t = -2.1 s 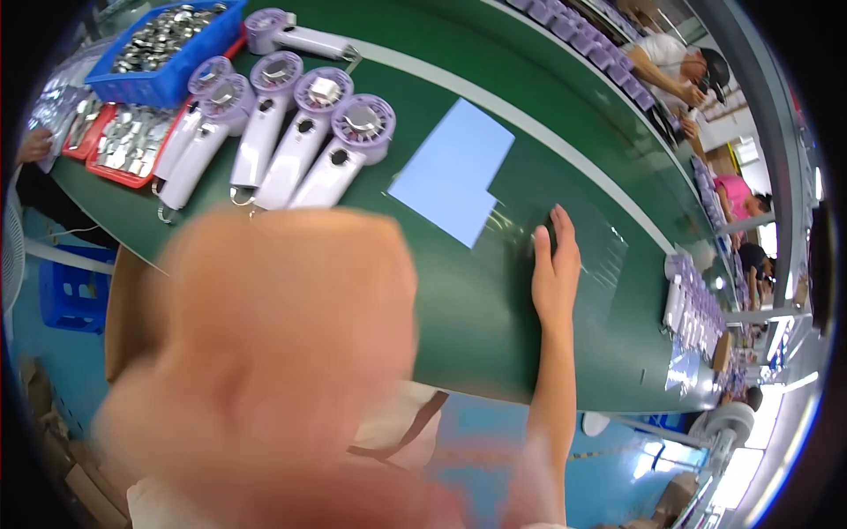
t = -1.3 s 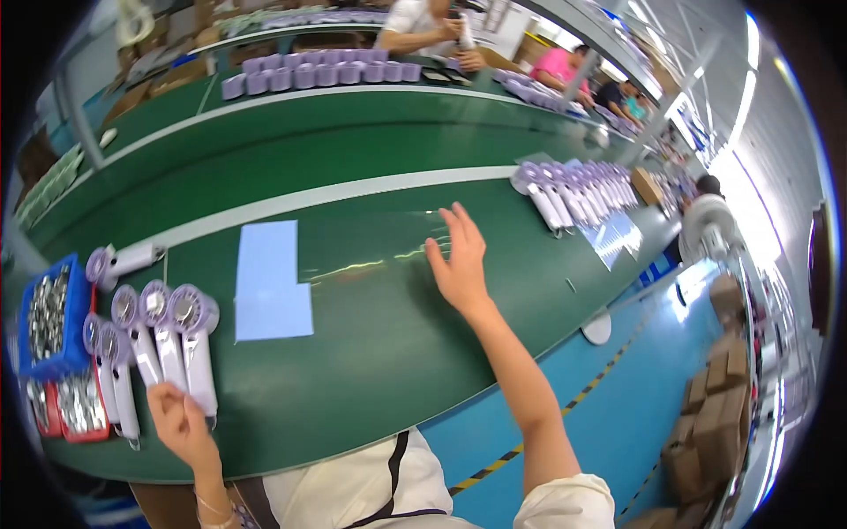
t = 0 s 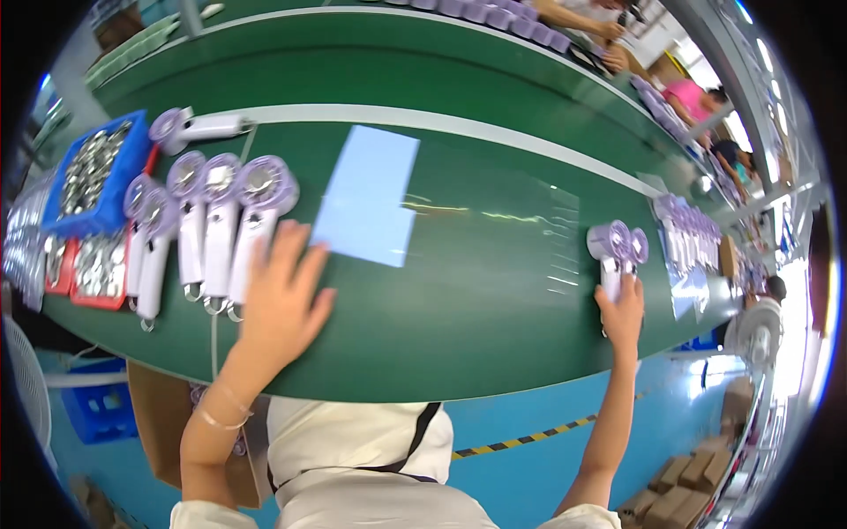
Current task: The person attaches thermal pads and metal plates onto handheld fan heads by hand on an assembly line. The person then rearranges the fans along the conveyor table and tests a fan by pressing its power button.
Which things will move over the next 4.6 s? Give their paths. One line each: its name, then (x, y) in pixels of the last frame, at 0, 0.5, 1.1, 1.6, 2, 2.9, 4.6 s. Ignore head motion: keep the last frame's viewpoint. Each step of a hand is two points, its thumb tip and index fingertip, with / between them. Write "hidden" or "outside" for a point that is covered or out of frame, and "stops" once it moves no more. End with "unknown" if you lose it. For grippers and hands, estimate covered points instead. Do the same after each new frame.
lavender handheld fan: (610, 267) (492, 298) (407, 311) (395, 309) (391, 302) (358, 292) (358, 292)
lavender handheld fan: (630, 268) (514, 301) (422, 311) (428, 305) (434, 299) hidden (433, 298)
left hand: (320, 293)/(319, 245) (370, 293)/(368, 253) (374, 298)/(355, 226) (399, 322)/(393, 249) (401, 322)/(394, 247) (419, 313)/(400, 241) unknown
right hand: (600, 290)/(619, 277) (481, 336)/(521, 291) (422, 352)/(449, 312) (449, 281)/(466, 265) (462, 282)/(474, 281) (462, 266)/(466, 261) (489, 276)/(501, 255)

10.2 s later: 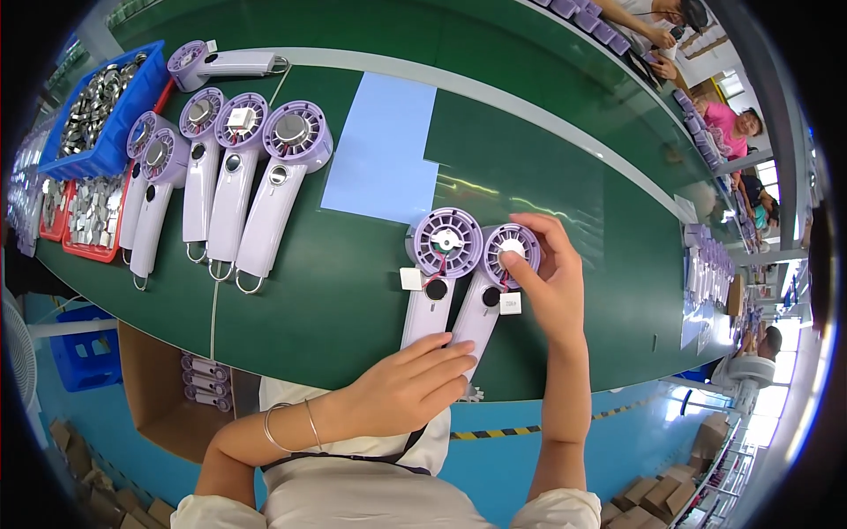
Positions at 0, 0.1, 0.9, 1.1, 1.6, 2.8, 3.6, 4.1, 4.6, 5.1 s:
lavender handheld fan: (434, 291) (434, 291) (434, 291) (434, 291) (445, 289) (449, 293) (388, 308) (388, 314) (396, 323) (392, 328)
lavender handheld fan: (490, 299) (490, 299) (482, 300) (482, 300) (482, 300) (490, 296) (439, 304) stops
round finned metal heat sink: (511, 251) (511, 254) (446, 254) stops
round finned metal heat sink: (471, 393) (472, 394) (429, 305) (419, 311) (437, 247) (376, 259) stops
small blue thermal pad: hidden hidden hidden hidden hidden hidden (487, 173) (490, 174) (529, 222) (445, 270)
left hand: (454, 391)/(453, 383) (453, 392)/(453, 385) (433, 333)/(442, 263) (429, 338)/(423, 246) (432, 361)/(450, 337) (465, 382)/(482, 352) (432, 393)/(434, 362) stops
right hand: (506, 254)/(512, 222) (502, 257)/(509, 221) (466, 311)/(464, 276) (444, 314)/(438, 275) (468, 243)/(462, 220) (520, 216)/(521, 186) (483, 191)/(498, 167) (495, 174)/(502, 171) (534, 230)/(539, 221) (467, 268)/(473, 253)

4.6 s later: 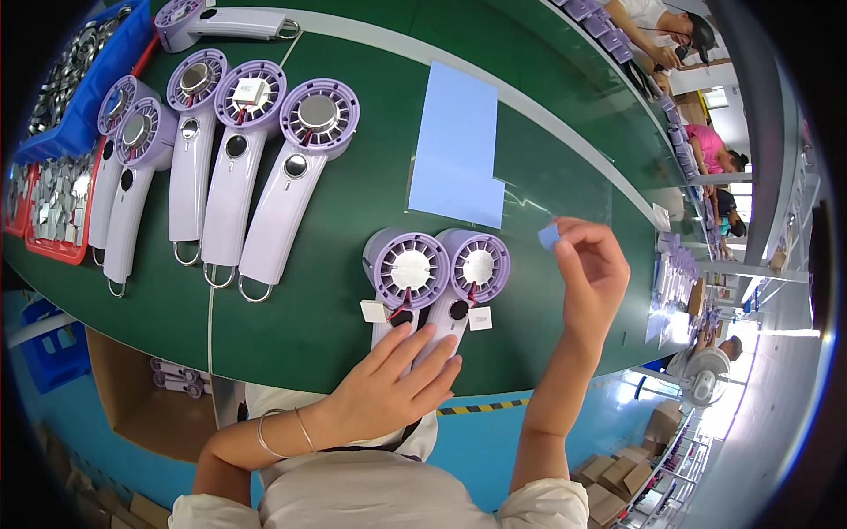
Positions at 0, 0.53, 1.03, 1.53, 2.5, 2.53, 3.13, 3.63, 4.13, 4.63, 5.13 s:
lavender handheld fan: (400, 319) (397, 325) (398, 327) (399, 327) (400, 317) (400, 317) (409, 313) (420, 312) (456, 274) (481, 267) (430, 314)
lavender handheld fan: (457, 311) (456, 314) (458, 315) (459, 315) (460, 310) (458, 310) (466, 308) (473, 307) (509, 285) (526, 276) (483, 310)
small blue thermal pad: (549, 237) (468, 277) (477, 268) stops
small blue thermal pad: hidden hidden hidden hidden hidden hidden (496, 189) (528, 184) (511, 198) (485, 219) (446, 252)
left hand: (444, 393)/(448, 363) (444, 393)/(446, 363) (443, 388)/(448, 364) (442, 389)/(448, 365) (444, 389)/(448, 362) (444, 388)/(448, 361) (445, 387)/(449, 362) (444, 386)/(451, 362) (461, 375)/(472, 347) (480, 376)/(484, 350) (443, 386)/(456, 364)
right hand: (552, 244)/(559, 237) (487, 275)/(498, 263) (490, 266)/(504, 253) (492, 267)/(505, 254) (514, 209)/(529, 189) (514, 193)/(530, 177) (500, 189)/(509, 184) (539, 184)/(531, 176) (522, 186)/(524, 174) (558, 174)/(554, 174) (479, 246)/(486, 231)

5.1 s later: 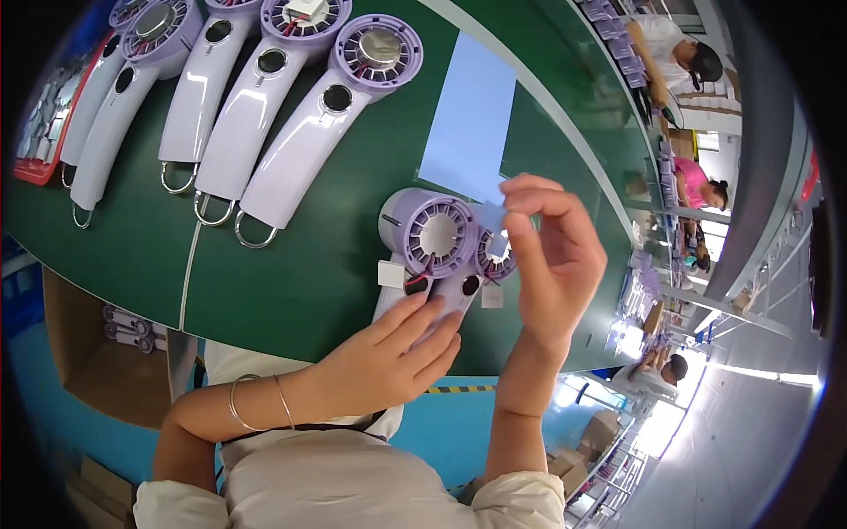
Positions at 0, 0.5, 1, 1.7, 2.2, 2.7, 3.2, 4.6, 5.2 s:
lavender handheld fan: (413, 284) (404, 282) (406, 282) (406, 271) (418, 258) (403, 279) (401, 288) stops
lavender handheld fan: (468, 287) (449, 288) (448, 288) (445, 283) (463, 273) (457, 294) (463, 287) stops
small blue thermal pad: (491, 217) (420, 239) (428, 235) (434, 225) (434, 243) stops
left hand: (427, 361)/(442, 339) (427, 364)/(439, 339) (431, 362)/(440, 337) (431, 355)/(445, 331) (431, 335)/(448, 311) (412, 332)/(426, 306) (182, 338)/(143, 330) unknown
right hand: (502, 220)/(513, 206) (442, 233)/(455, 209) (450, 230)/(471, 201) (446, 225)/(464, 215) (541, 168)/(552, 158) (514, 174)/(524, 159) (531, 170)/(533, 162) (527, 188)/(525, 184) (520, 180)/(519, 176)

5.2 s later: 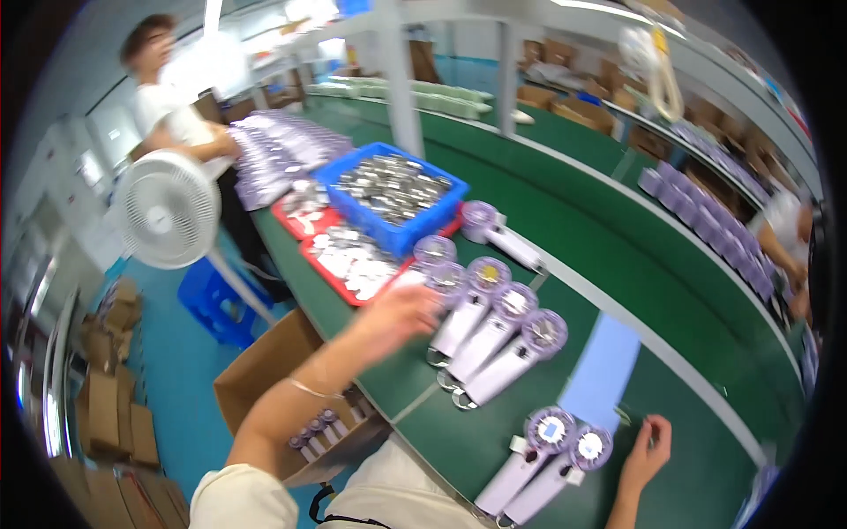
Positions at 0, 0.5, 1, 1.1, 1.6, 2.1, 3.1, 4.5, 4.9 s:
small square metal plate: hidden (575, 411) (584, 419) (586, 420) (596, 430) (599, 441) (592, 452) (590, 445) (590, 445)
small square metal plate: hidden hidden hidden hidden hidden hidden (529, 511) (562, 470) (561, 465)
left hand: (426, 302)/(435, 298) (572, 430)/(592, 404) (586, 444)/(614, 411) (594, 428)/(611, 414) (589, 429)/(606, 412) (589, 442)/(608, 422) (525, 517)/(545, 513) (549, 471)/(575, 444) (533, 472)/(557, 435)
right hand: (648, 425)/(648, 423) (626, 443)/(636, 429) (582, 447)/(592, 428) (585, 449)/(598, 434) (586, 444)/(604, 421) (590, 457)/(607, 432) (590, 468)/(600, 450) (551, 487)/(568, 462) (555, 472)/(565, 451)

